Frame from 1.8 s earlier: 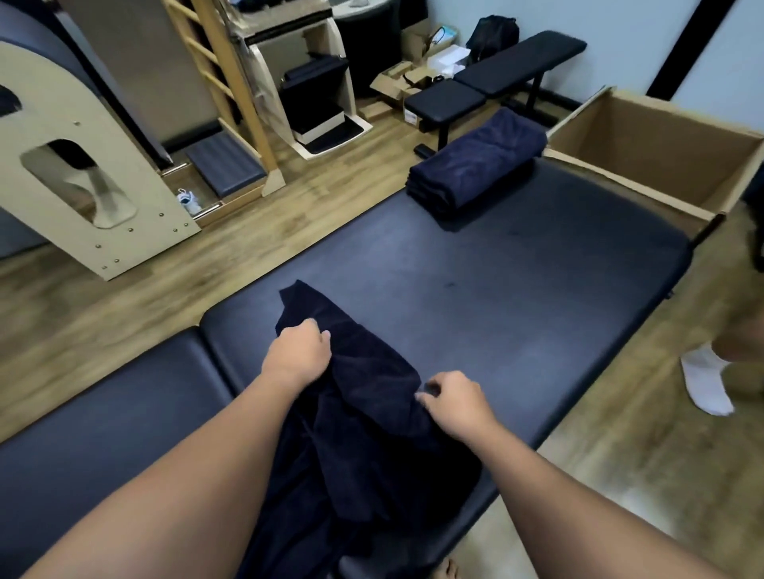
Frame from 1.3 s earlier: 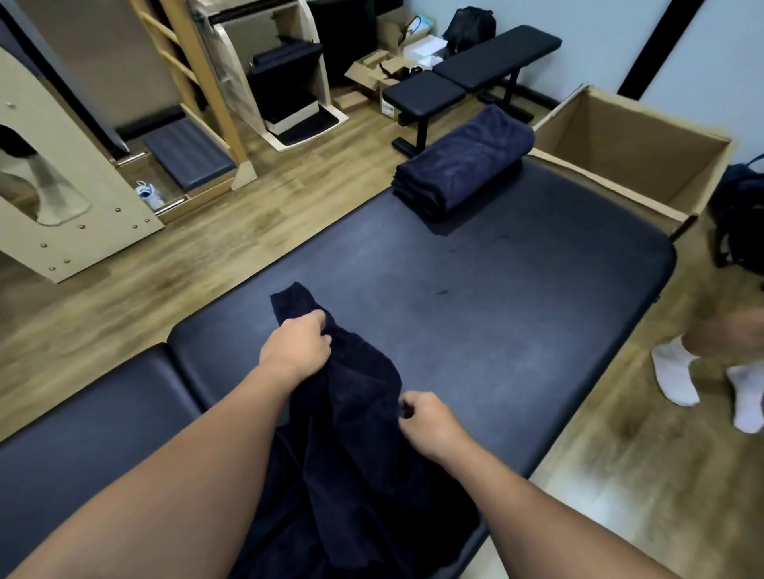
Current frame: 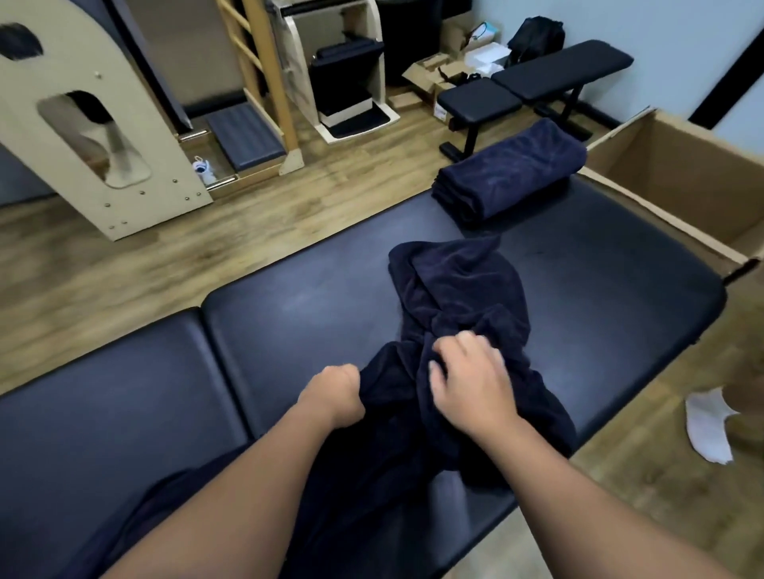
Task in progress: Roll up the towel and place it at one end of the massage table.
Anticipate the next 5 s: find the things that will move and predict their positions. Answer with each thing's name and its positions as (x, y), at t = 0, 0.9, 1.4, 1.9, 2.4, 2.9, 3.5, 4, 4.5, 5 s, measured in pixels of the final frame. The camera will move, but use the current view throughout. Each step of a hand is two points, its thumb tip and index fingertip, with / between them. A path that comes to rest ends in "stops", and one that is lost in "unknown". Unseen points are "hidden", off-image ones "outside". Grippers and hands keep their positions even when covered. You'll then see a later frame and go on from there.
navy towel with white logo: (394, 430) (347, 414) (320, 447) (256, 489) (176, 542) outside outside (126, 556) (256, 491) (286, 462)
left hand: (351, 402)/(348, 394) (271, 472)/(220, 496) outside/(160, 563) outside/(5, 566) outside outside outside (6, 517)/(18, 506) (255, 392)/(250, 380) (196, 314)/(184, 315)
right hand: (437, 367)/(443, 358) (307, 443)/(307, 422) (315, 552)/(295, 546) outside outside outside outside outside/(106, 569) (375, 429)/(373, 409) (427, 355)/(422, 332)

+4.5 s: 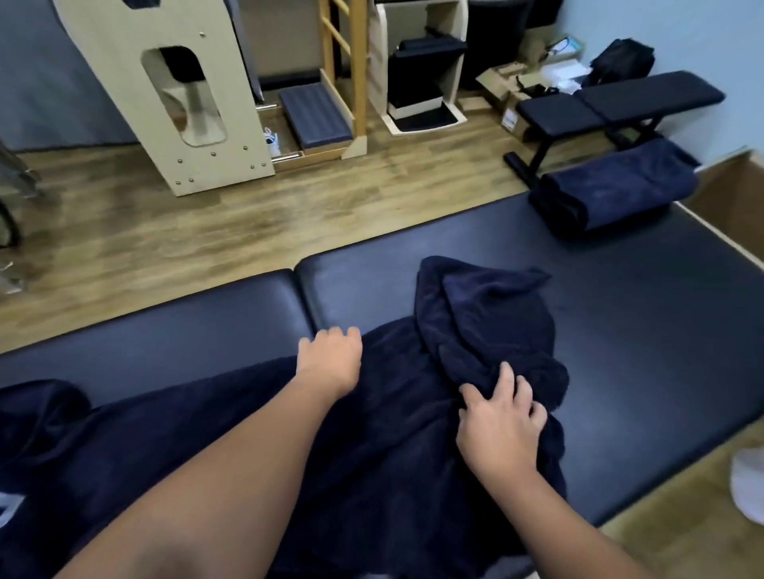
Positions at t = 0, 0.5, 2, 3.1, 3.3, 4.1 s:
navy towel with white logo: (346, 454) (385, 431) (278, 484) (284, 570) (277, 551) (376, 428)
left hand: (352, 358)/(347, 346) (314, 272)/(300, 272) outside outside outside (469, 344)/(458, 297)
right hand: (468, 417)/(466, 398) (532, 355)/(528, 331) (433, 498)/(424, 494) outside (475, 550)/(482, 556) (537, 392)/(549, 388)

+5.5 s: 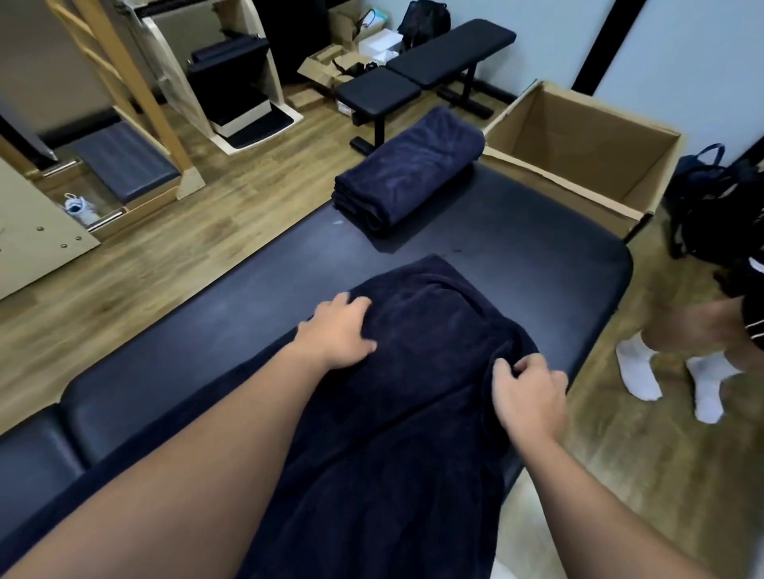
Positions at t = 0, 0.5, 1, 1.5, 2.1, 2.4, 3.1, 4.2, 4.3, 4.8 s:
navy towel with white logo: (334, 466) (330, 458) (313, 461) (276, 436) (219, 425) (217, 422) (208, 424) (216, 457) (214, 463) (219, 534)
left hand: (373, 344)/(369, 303) (280, 336)/(272, 325) (275, 370)/(278, 372) (181, 312)/(144, 303) (331, 339)/(318, 339) (354, 312)/(338, 338) (330, 311)/(340, 326) (389, 445)/(379, 438) (382, 446)/(383, 441) (458, 571)/(422, 539)
right hand: (503, 365)/(517, 370) (467, 348)/(480, 346) (393, 306)/(385, 273) (306, 238)/(307, 210) (412, 308)/(403, 291) (348, 325)/(358, 298) (362, 338)/(357, 347) (441, 359)/(446, 371) (492, 353)/(495, 364) (516, 436)/(495, 425)

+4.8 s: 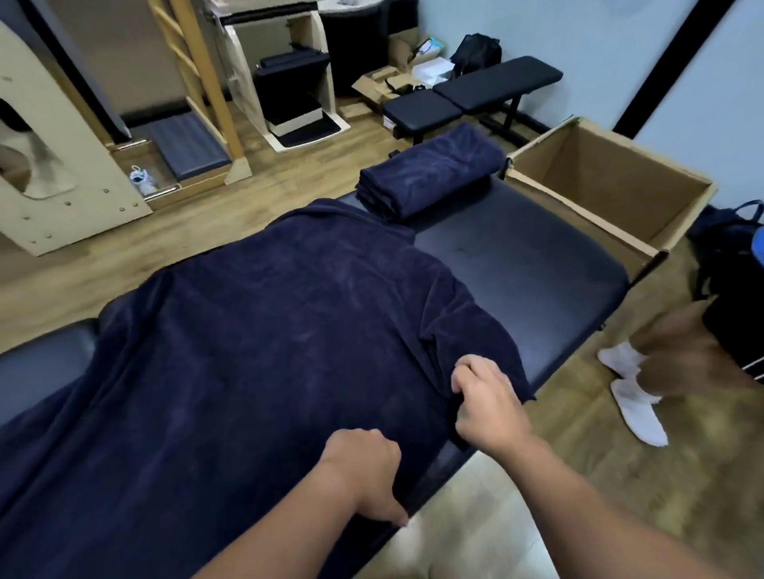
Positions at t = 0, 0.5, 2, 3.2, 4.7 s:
navy towel with white logo: (203, 430) (215, 506) (247, 509) (269, 399) (200, 431)
left hand: (399, 510)/(373, 477) (382, 495)/(367, 487) (409, 519)/(414, 519) (397, 392)/(376, 400) (148, 368)/(143, 365)
right hand: (477, 409)/(458, 396) (475, 409)/(482, 410) (503, 395)/(502, 391) (482, 356)/(484, 354) (221, 392)/(220, 380)

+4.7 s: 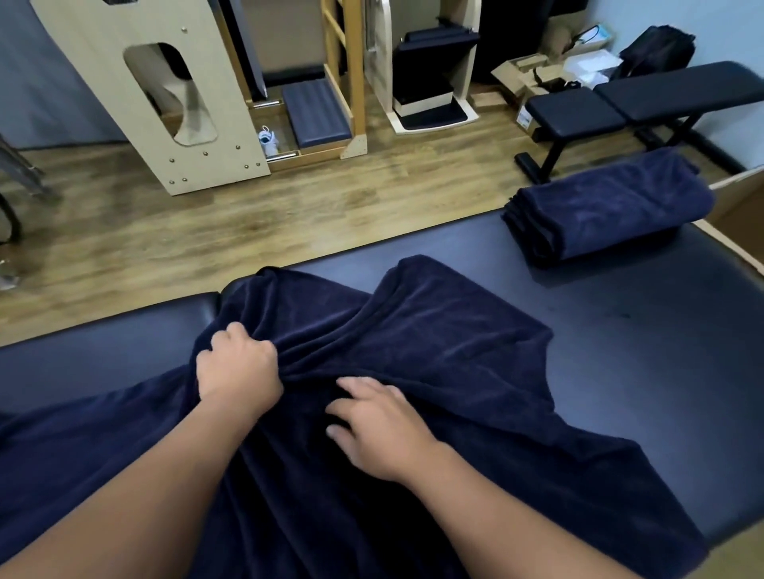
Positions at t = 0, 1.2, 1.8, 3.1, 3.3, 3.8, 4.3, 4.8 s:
navy towel with white logo: (298, 460) (376, 378) (380, 373) (382, 398) (392, 395) (386, 381) (380, 388) (417, 422)
left hand: (261, 370)/(256, 364) (353, 282)/(342, 235) (377, 295)/(347, 259) (521, 431)/(512, 425) (501, 436)/(501, 437) (532, 426)/(531, 359) (536, 432)/(543, 358) (581, 470)/(584, 431)
right hand: (329, 426)/(327, 405) (482, 244)/(483, 247) (492, 225)/(497, 207) (616, 453)/(626, 455) (712, 453)/(706, 444) (573, 346)/(586, 346) (598, 340)/(603, 329) (687, 535)/(688, 531)

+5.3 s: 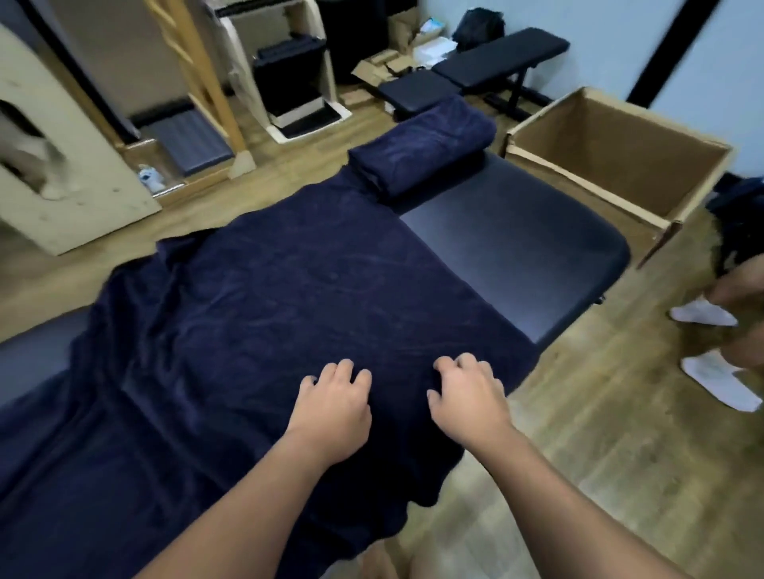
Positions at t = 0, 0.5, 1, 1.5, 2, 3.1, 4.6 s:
navy towel with white logo: (209, 412) (128, 479) (33, 554) outside (20, 529) outside outside
left hand: (363, 401)/(362, 384) (93, 547)/(73, 541) outside outside outside outside outside
right hand: (429, 385)/(437, 366) (201, 549)/(218, 521) outside outside outside/(11, 416) (32, 286)/(23, 288) outside

